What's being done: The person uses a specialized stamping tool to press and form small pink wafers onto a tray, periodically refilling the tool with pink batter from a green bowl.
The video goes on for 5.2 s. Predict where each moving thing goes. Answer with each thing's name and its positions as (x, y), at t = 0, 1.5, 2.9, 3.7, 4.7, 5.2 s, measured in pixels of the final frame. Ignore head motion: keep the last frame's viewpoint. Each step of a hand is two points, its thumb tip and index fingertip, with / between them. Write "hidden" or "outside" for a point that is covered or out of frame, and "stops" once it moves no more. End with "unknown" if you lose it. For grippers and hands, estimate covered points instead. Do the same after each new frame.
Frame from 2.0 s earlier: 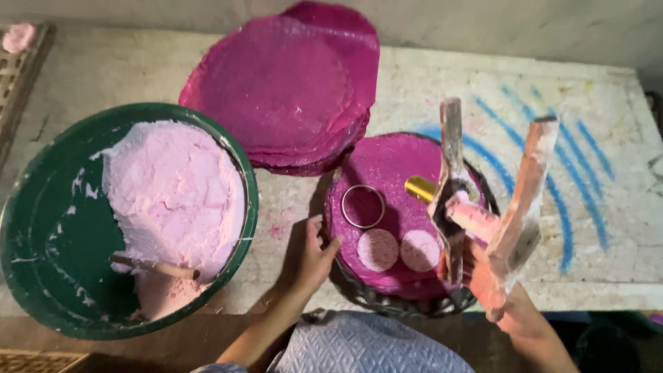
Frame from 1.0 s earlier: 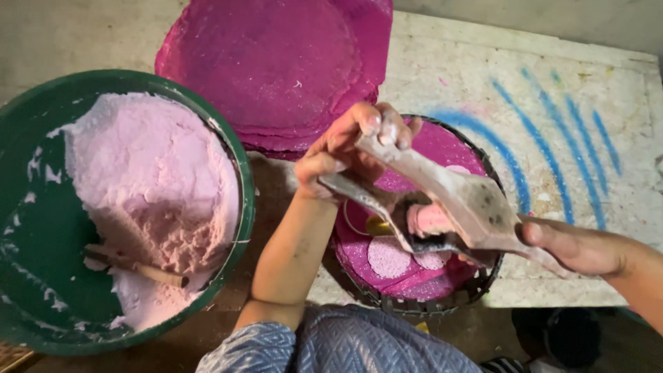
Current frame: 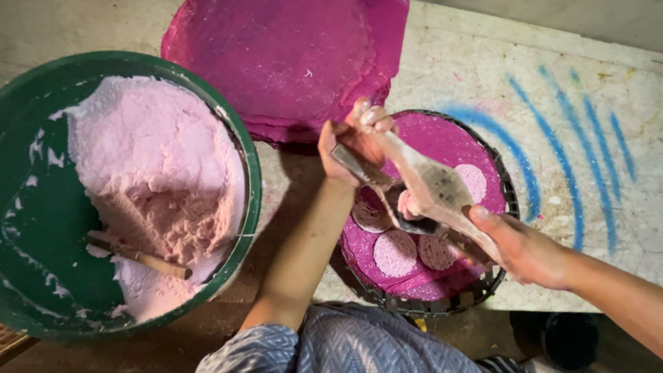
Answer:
wooden dough press with brass nozzle: (427, 197) (462, 196) (483, 209) (456, 181) (453, 180) (548, 202)
thin ring mold: (373, 209) (373, 209) (373, 209) (373, 209) (373, 209) (430, 218)
left hand: (327, 118)/(355, 117) (357, 190)/(371, 145) (404, 113)/(417, 129) (377, 99)/(391, 106) (382, 98)/(396, 107) (407, 235)/(434, 169)
right hand: (468, 206)/(455, 231) (529, 252)/(456, 218) (524, 216)/(495, 249) (491, 199)/(484, 218) (485, 194)/(477, 208) (594, 263)/(520, 236)

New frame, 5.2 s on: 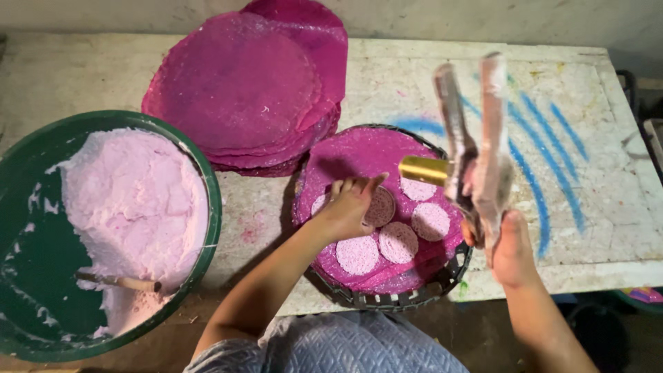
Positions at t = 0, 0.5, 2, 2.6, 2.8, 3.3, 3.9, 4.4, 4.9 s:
wooden dough press with brass nozzle: (472, 174) (529, 206) (385, 205) (327, 189) (341, 186) (331, 186) (270, 291) outside (118, 281)
thin ring mold: (375, 206) (318, 212) stops
round black tray with magenta liner: (383, 214) (381, 214) (354, 219) stops
wooden-handled spatula: (119, 281) (119, 281) (119, 281) (119, 281) (119, 281) (119, 281) (119, 281) (119, 281) (124, 263)
left hand: (372, 232)/(382, 168) (332, 148)/(330, 126) (314, 156)/(327, 137) (247, 154)/(256, 166) (265, 152)/(273, 164) (258, 144)/(264, 159) (305, 297)/(311, 266) (219, 329)/(231, 303) (101, 305)/(137, 278)
right hand: (516, 217)/(463, 211) (560, 254)/(493, 234) (428, 213)/(417, 240) (358, 186)/(385, 212) (367, 183)/(392, 203) (359, 184)/(374, 206) (344, 320)/(349, 252) outside (195, 175)/(177, 165)

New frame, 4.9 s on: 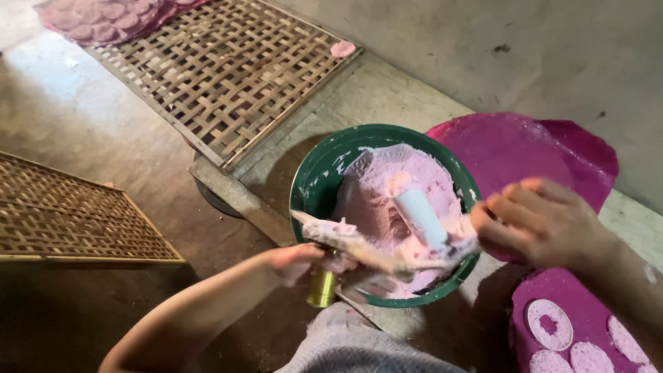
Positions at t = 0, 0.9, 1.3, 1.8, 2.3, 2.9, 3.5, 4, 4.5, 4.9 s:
wooden dough press with brass nozzle: (363, 252) (322, 189) (318, 189) (315, 187) (348, 207) (342, 199) (354, 183) (368, 205) (336, 201) (350, 208)
wooden-handled spatula: (358, 239) (353, 226) (355, 214) (369, 242) (429, 235) (407, 227) (415, 231) (422, 221) (406, 226) (385, 229)
left hand: (337, 258)/(360, 258) (336, 200)/(327, 184) (334, 199)/(323, 180) (333, 196)/(320, 176) (356, 222)/(350, 189) (347, 216)/(351, 199) (358, 199)/(353, 166) (367, 201)/(366, 161) (345, 215)/(347, 196) (353, 226)/(356, 196)
right hand: (475, 228)/(479, 216) (378, 244)/(379, 233) (365, 225)/(368, 224) (379, 245)/(376, 246) (456, 252)/(435, 240) (447, 257)/(425, 234) (420, 241)/(419, 221) (426, 229)/(415, 228) (470, 257)/(440, 227) (412, 247)/(406, 237)

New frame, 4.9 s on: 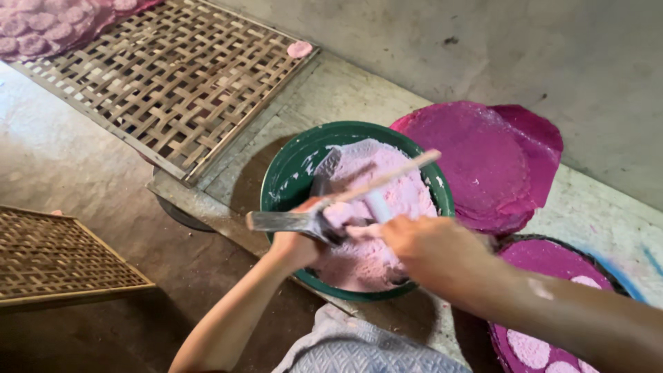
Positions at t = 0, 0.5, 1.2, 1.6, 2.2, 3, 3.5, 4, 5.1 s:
wooden dough press with brass nozzle: (331, 212) (328, 200) (341, 170) (302, 183) (299, 167) outside (612, 337) (582, 311) (577, 312)
wooden-handled spatula: (371, 231) (377, 222) (389, 215) (442, 188) (400, 219) (356, 287) stops
left hand: (337, 231)/(336, 199) (330, 211)/(327, 177) (343, 189)/(337, 162) (308, 215)/(314, 197) (323, 197)/(319, 188) outside (602, 361)/(611, 326) (514, 228)/(532, 228) (483, 302)/(486, 275)
right hand: (399, 244)/(392, 235) (419, 247)/(396, 226) (389, 227)/(382, 214) (447, 201)/(442, 181) (406, 232)/(392, 219) outside outside/(609, 363) (636, 350)/(595, 372) (638, 357)/(578, 362)

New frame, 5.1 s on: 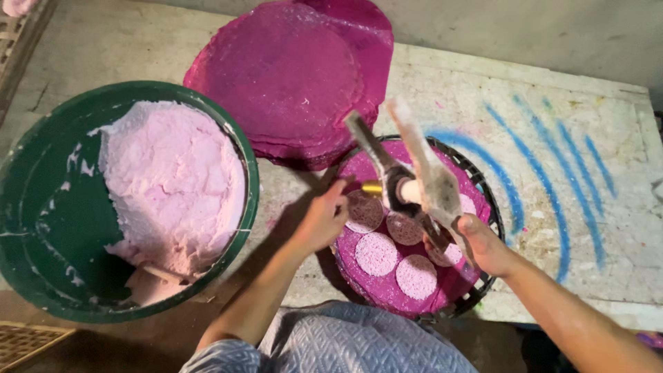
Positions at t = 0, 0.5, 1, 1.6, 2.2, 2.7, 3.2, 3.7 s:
wooden dough press with brass nozzle: (417, 192) (495, 227) (545, 261) (464, 221) (409, 173) (422, 168) (411, 174) (419, 162)
thin ring mold: (363, 210) (360, 212) (390, 178) (390, 190) stops
left hand: (344, 211)/(343, 182) (353, 240)/(358, 180) (383, 202)/(387, 141) (394, 141)/(426, 131) (323, 116)/(344, 105) (345, 109)/(365, 105) (344, 112)/(361, 106) (349, 99)/(368, 94)
right hand: (462, 219)/(428, 235) (522, 288)/(454, 242) (568, 331)/(498, 268) (519, 257)/(459, 252) (444, 176)/(436, 213) (452, 173)/(456, 210) (443, 179)/(446, 220) (451, 168)/(450, 205)

